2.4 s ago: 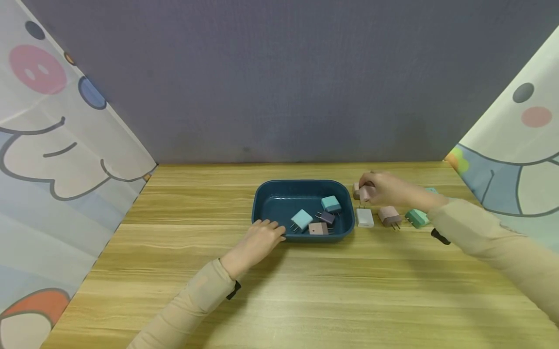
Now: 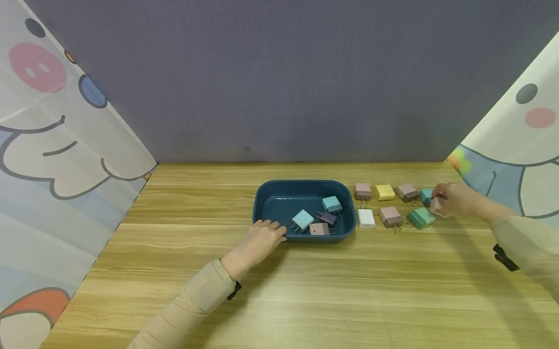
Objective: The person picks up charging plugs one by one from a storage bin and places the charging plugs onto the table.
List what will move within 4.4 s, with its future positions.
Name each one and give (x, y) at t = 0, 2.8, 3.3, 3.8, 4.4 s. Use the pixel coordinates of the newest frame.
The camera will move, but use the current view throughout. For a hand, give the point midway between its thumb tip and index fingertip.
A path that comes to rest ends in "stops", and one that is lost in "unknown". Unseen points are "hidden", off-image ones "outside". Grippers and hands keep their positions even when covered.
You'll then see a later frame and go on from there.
pink charging plug: (438, 205) (443, 220) (448, 219) stops
right hand: (441, 203) (449, 222) unknown

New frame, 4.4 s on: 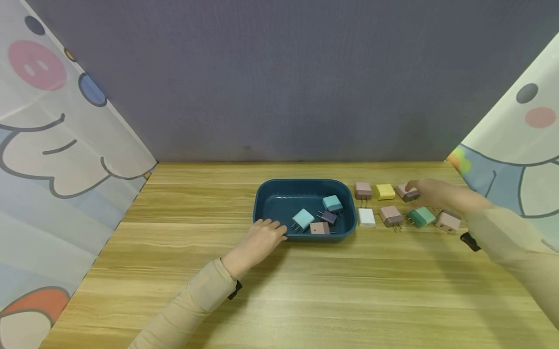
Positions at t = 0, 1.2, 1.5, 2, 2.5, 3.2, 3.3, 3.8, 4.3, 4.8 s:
right hand: (414, 200) (365, 190) (354, 191) (337, 197) (329, 202) (330, 207) stops

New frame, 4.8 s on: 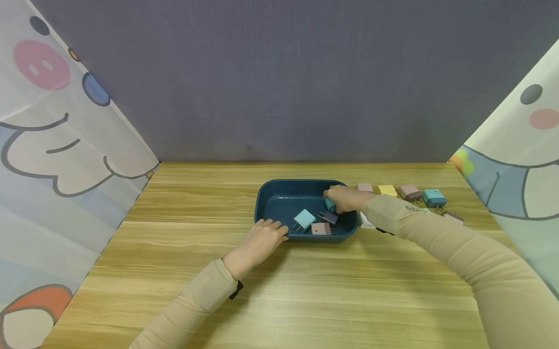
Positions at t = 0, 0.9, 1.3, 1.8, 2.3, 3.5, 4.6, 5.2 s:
teal charging plug: (330, 205) (333, 202) (338, 199) (347, 198) (358, 202) (372, 223) (370, 236) (369, 241)
right hand: (332, 208) (335, 202) (341, 200) (349, 199) (362, 203) (375, 226) (374, 241) (374, 244)

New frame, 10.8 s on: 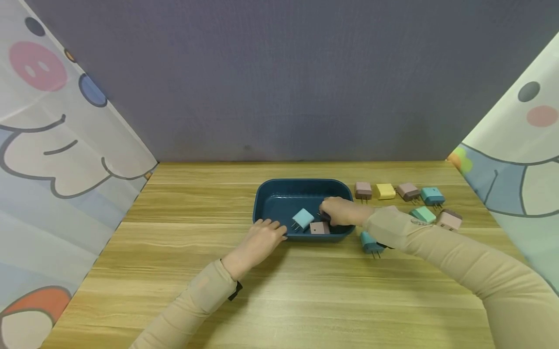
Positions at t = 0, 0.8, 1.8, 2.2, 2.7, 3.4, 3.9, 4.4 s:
black charging plug: (326, 216) (331, 209) (348, 207) (355, 207) (367, 210) (382, 216) (392, 223) (397, 230)
right hand: (327, 223) (331, 214) (351, 211) (358, 213) (367, 215) (383, 221) (395, 227) (400, 235)

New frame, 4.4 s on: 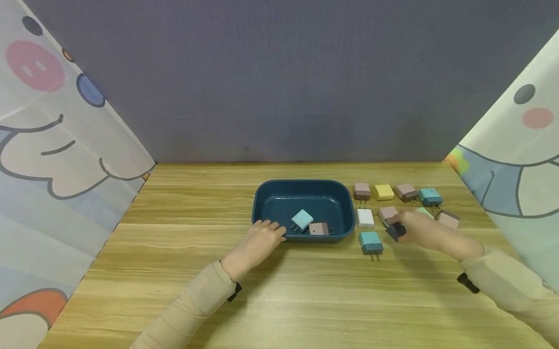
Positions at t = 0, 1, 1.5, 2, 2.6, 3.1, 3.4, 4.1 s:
black charging plug: (396, 231) (399, 241) stops
right hand: (399, 236) (404, 248) (404, 250) (403, 250) (402, 250) (399, 241) (394, 235) (379, 218)

